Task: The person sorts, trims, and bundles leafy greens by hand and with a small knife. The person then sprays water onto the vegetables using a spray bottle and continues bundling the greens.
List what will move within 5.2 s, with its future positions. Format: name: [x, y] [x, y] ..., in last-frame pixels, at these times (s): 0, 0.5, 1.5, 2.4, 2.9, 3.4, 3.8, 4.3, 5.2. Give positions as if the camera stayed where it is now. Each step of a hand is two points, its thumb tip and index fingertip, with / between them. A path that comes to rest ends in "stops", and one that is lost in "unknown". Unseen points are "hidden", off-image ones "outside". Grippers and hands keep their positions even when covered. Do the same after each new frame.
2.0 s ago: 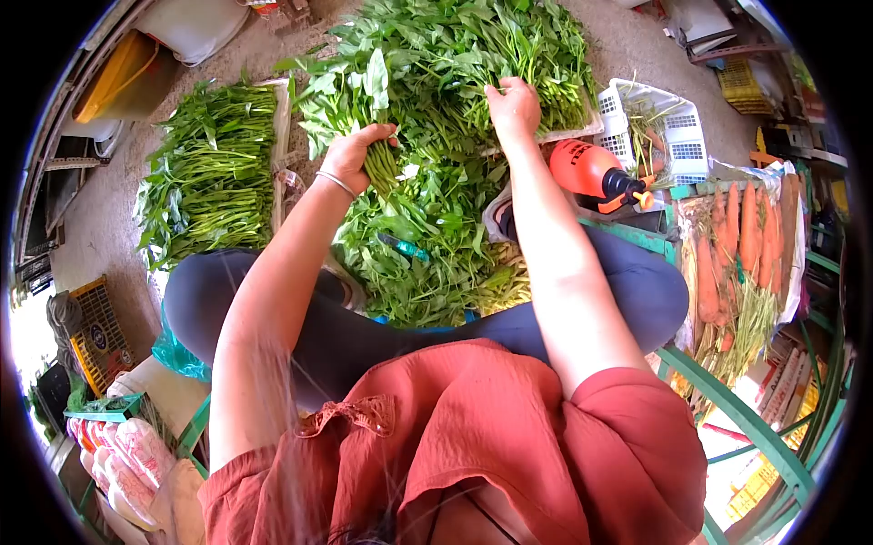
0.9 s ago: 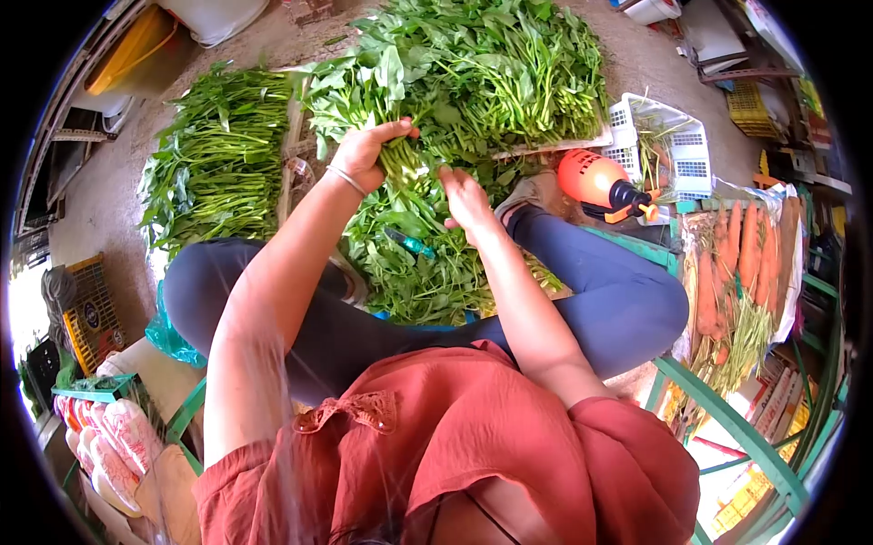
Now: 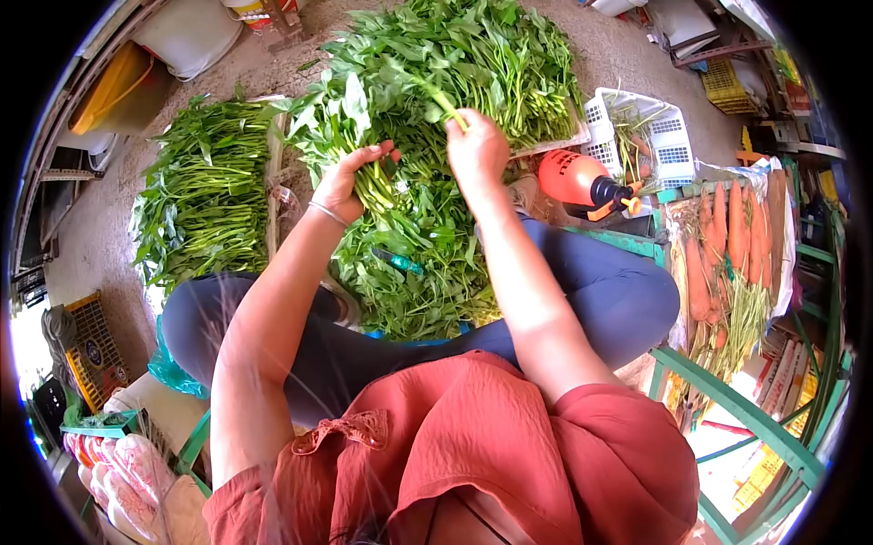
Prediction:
bunch of water spinach: [349, 134] [355, 127] [364, 118] [364, 113] [355, 128] [338, 117] [338, 119] [327, 124] [347, 112]
left hand: [376, 148]/[385, 146] [380, 141]/[389, 138] [386, 133]/[398, 133] [393, 136]/[409, 127] [363, 147]/[376, 147] [355, 136]/[369, 130] [354, 137]/[371, 130] [352, 131]/[362, 129] [344, 133]/[357, 126]
right hand: [450, 124]/[456, 118] [439, 202]/[440, 191] [552, 108]/[550, 111] [560, 88]/[557, 94] [363, 154]/[398, 150] [496, 110]/[506, 124] [518, 100]/[523, 98] [498, 113]/[512, 105] [395, 150]/[399, 154]

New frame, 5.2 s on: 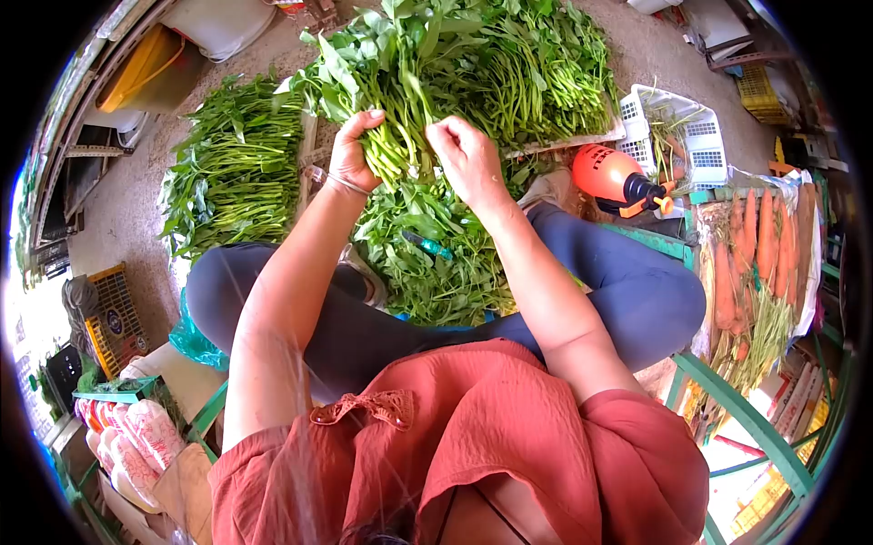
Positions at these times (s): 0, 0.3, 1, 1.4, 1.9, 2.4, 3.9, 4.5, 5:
bunch of water spinach: [382, 93] [376, 88] [377, 90] [364, 90] [355, 86] [370, 97] [276, 173] [278, 195] [290, 191]
small teal-handled knife: [430, 245] [430, 245] [430, 245] [430, 245] [430, 245] [430, 245] [425, 245] [407, 250] [368, 205]
left hand: [378, 113]/[392, 107] [373, 103]/[385, 96] [368, 113]/[394, 104] [358, 108]/[396, 91] [344, 106]/[386, 82] [371, 137]/[392, 125] [298, 156]/[322, 137] [313, 167]/[320, 156] [322, 162]/[331, 153]
right hand: [429, 132]/[432, 136] [449, 145]/[453, 153] [420, 111]/[426, 113] [420, 134]/[427, 130] [447, 160]/[457, 150] [402, 130]/[410, 139] [437, 255]/[442, 248] [398, 263]/[403, 259] [362, 227]/[376, 219]

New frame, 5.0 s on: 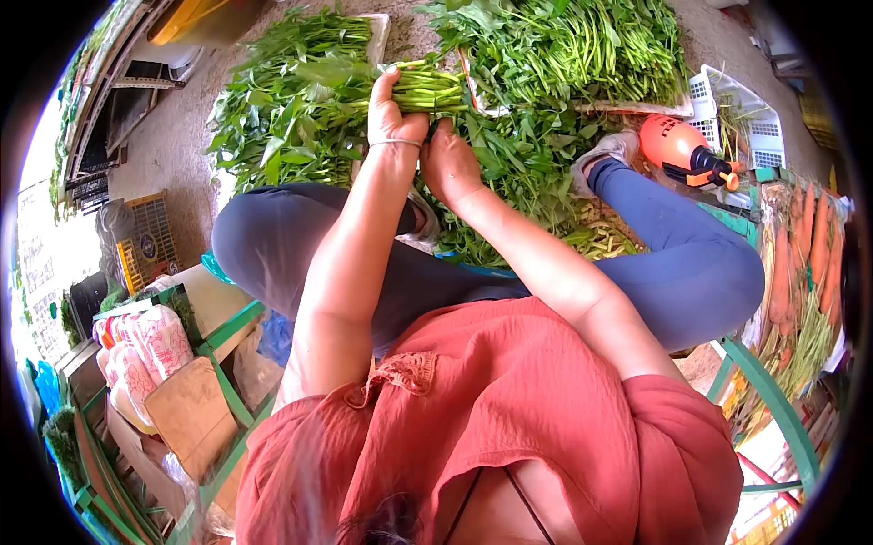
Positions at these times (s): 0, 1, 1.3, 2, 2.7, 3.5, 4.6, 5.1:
bunch of water spinach: [355, 93] [348, 86] [351, 80] [376, 62] [429, 62] [265, 44] [303, 31] [318, 29]
small teal-handled knife: [434, 123] [443, 118] [466, 118] [506, 192] stops
left hand: [392, 67]/[402, 62] [394, 78]/[406, 63] [399, 80]/[414, 67] [432, 105]/[438, 65] [452, 92]/[466, 93] [229, 82]/[228, 77] [312, 25]/[294, 15] [299, 33]/[276, 34]
right hand: [426, 140]/[441, 135] [444, 139]/[455, 130] [454, 140]/[468, 130] [475, 88]/[494, 77] [447, 123]/[443, 98] [294, 26]/[287, 21] [331, 44]/[323, 33] [326, 37]/[326, 30]

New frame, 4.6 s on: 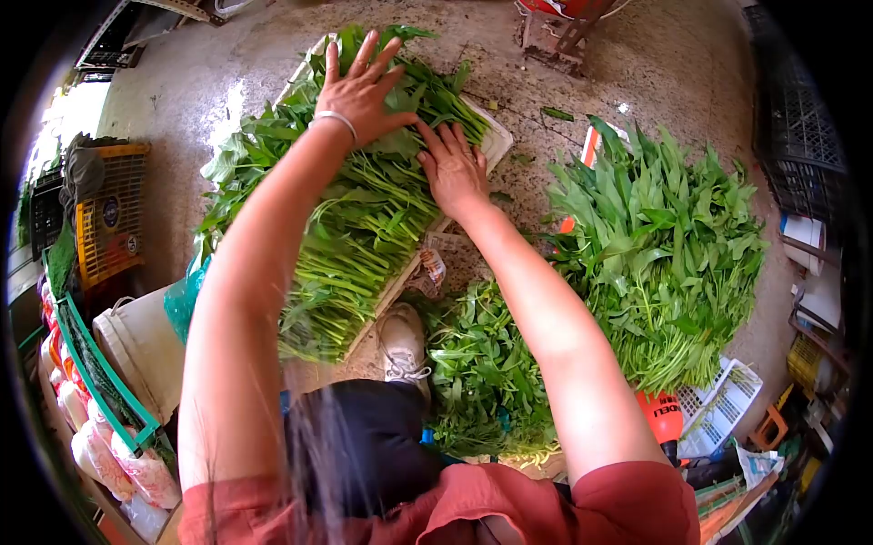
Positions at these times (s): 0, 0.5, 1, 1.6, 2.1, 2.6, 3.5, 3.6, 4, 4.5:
bunch of water spinach: [396, 93] [418, 97] [418, 97] hidden hidden hidden hidden hidden hidden hidden
bunch of water spinach: hidden hidden hidden hidden hidden [660, 382] [640, 354] [638, 359] [625, 360] [616, 351]
left hand: [416, 109]/[399, 63] [389, 100]/[356, 71] [423, 225]/[422, 153] outside [622, 461]/[625, 443] [643, 384]/[625, 359] [638, 363]/[627, 354] [640, 369]/[630, 355] [636, 367]/[630, 370] [619, 371]/[618, 363]
right hand: [424, 155]/[423, 125] [425, 146]/[428, 121] [550, 355]/[554, 343] [635, 431]/[635, 425] [664, 386]/[669, 387] [633, 402]/[638, 403] [622, 387]/[633, 379] [616, 391]/[628, 386] [642, 390]/[650, 378] [648, 385]/[643, 384]

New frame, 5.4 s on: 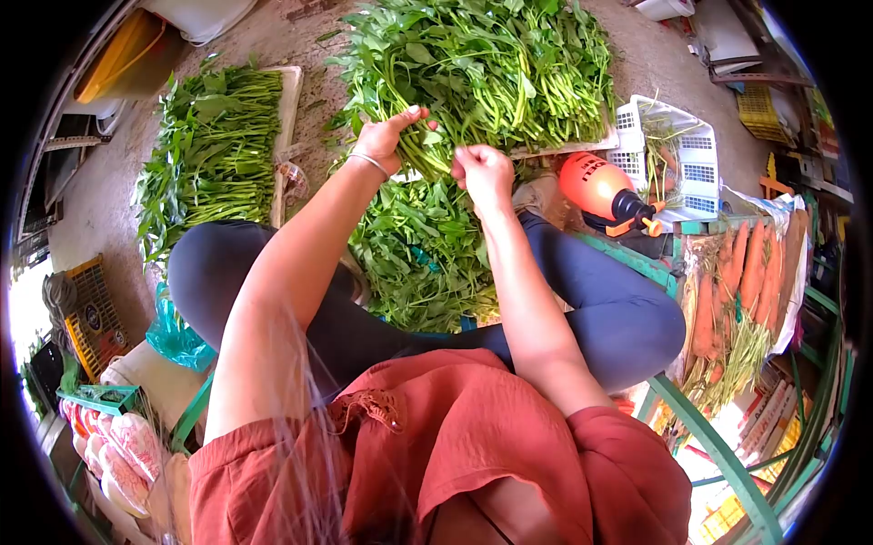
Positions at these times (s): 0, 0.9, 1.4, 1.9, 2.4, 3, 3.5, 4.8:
bunch of water spinach: [398, 116] [371, 108] [413, 112] [400, 104] [400, 103] [368, 91] [382, 94] [346, 109]
left hand: [416, 108]/[425, 112] [385, 103]/[393, 105] [435, 118]/[440, 122] [425, 123]/[432, 119] [427, 127]/[423, 117] [386, 95]/[397, 93] [405, 113]/[418, 104] [368, 105]/[371, 115]
right hand: [456, 152]/[454, 155] [522, 92]/[539, 101] [440, 135]/[449, 132] [439, 115]/[442, 113] [446, 115]/[444, 119] [422, 192]/[425, 193] [410, 143]/[409, 139] [497, 70]/[495, 66]

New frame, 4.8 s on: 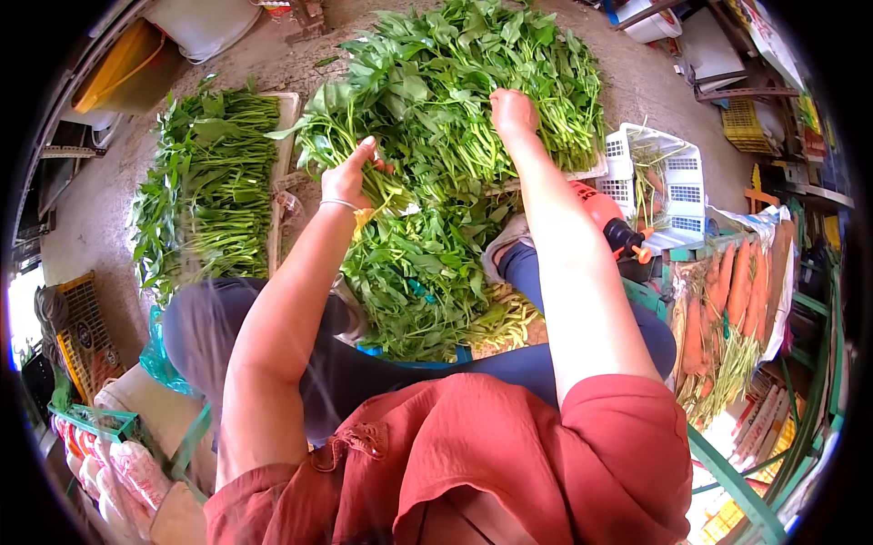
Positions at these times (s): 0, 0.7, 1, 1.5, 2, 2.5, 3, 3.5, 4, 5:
bunch of water spinach: [348, 143] [370, 144] [367, 147] [358, 150] [355, 150] [355, 148] [357, 146] [387, 145] [370, 144] [397, 143]
large handful of leafy greens: hidden hidden [579, 100] [572, 97] [579, 58] [511, 112] [518, 132] [518, 132] [518, 132] hidden
left hand: [370, 141]/[373, 150] [388, 150]/[392, 153] [386, 153]/[391, 157] [382, 158]/[388, 162] [378, 150]/[385, 155] [377, 152]/[384, 156] [384, 147]/[390, 151] [417, 163]/[416, 158] [397, 143]/[403, 146] [427, 153]/[429, 155]
right hand: [493, 104]/[492, 99] [522, 93]/[552, 86] [516, 133]/[563, 105] [534, 129]/[566, 107] [605, 99]/[603, 95] [555, 130]/[532, 133] [565, 132]/[576, 137] [436, 165]/[444, 173] [450, 241]/[454, 234] [487, 183]/[501, 181]

